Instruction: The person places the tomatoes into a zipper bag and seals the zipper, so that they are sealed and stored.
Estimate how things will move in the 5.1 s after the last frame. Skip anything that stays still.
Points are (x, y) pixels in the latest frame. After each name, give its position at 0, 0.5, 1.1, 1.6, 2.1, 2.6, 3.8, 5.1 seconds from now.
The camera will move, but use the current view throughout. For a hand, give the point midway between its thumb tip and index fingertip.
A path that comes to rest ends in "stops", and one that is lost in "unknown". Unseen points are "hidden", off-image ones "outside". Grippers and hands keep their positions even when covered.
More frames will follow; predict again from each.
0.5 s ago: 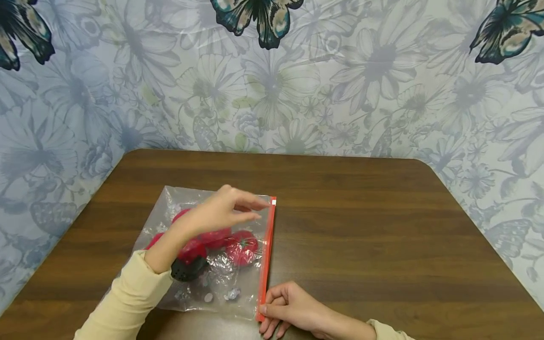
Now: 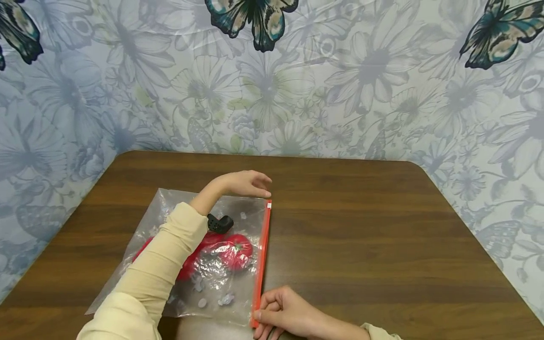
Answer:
clear zipper bag of tomatoes: (200, 257) (198, 253) (231, 249) (254, 236) (266, 235) (274, 227) (280, 221) (285, 220)
left hand: (270, 191) (265, 204) (246, 173) (224, 166) (209, 160) (206, 158) (214, 162) (217, 161)
right hand: (252, 323) (252, 320) (305, 276) (346, 232) (370, 205) (379, 187) (366, 157) (218, 163)

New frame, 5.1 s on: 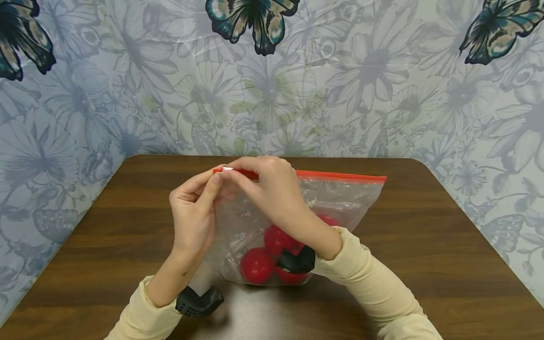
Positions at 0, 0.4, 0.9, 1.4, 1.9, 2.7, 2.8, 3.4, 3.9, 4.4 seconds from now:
clear zipper bag of tomatoes: (289, 228) (283, 229) (285, 232) (285, 232) (285, 231) (285, 230) (284, 230) (285, 230) (285, 230) (266, 234)
left hand: (221, 171) (216, 171) (219, 176) (219, 173) (216, 172) (214, 170) (213, 170) (213, 169) (212, 167) (185, 158)
right hand: (222, 173) (218, 174) (226, 179) (250, 178) (281, 180) (342, 187) (345, 187) (368, 192) (380, 193) (364, 222)

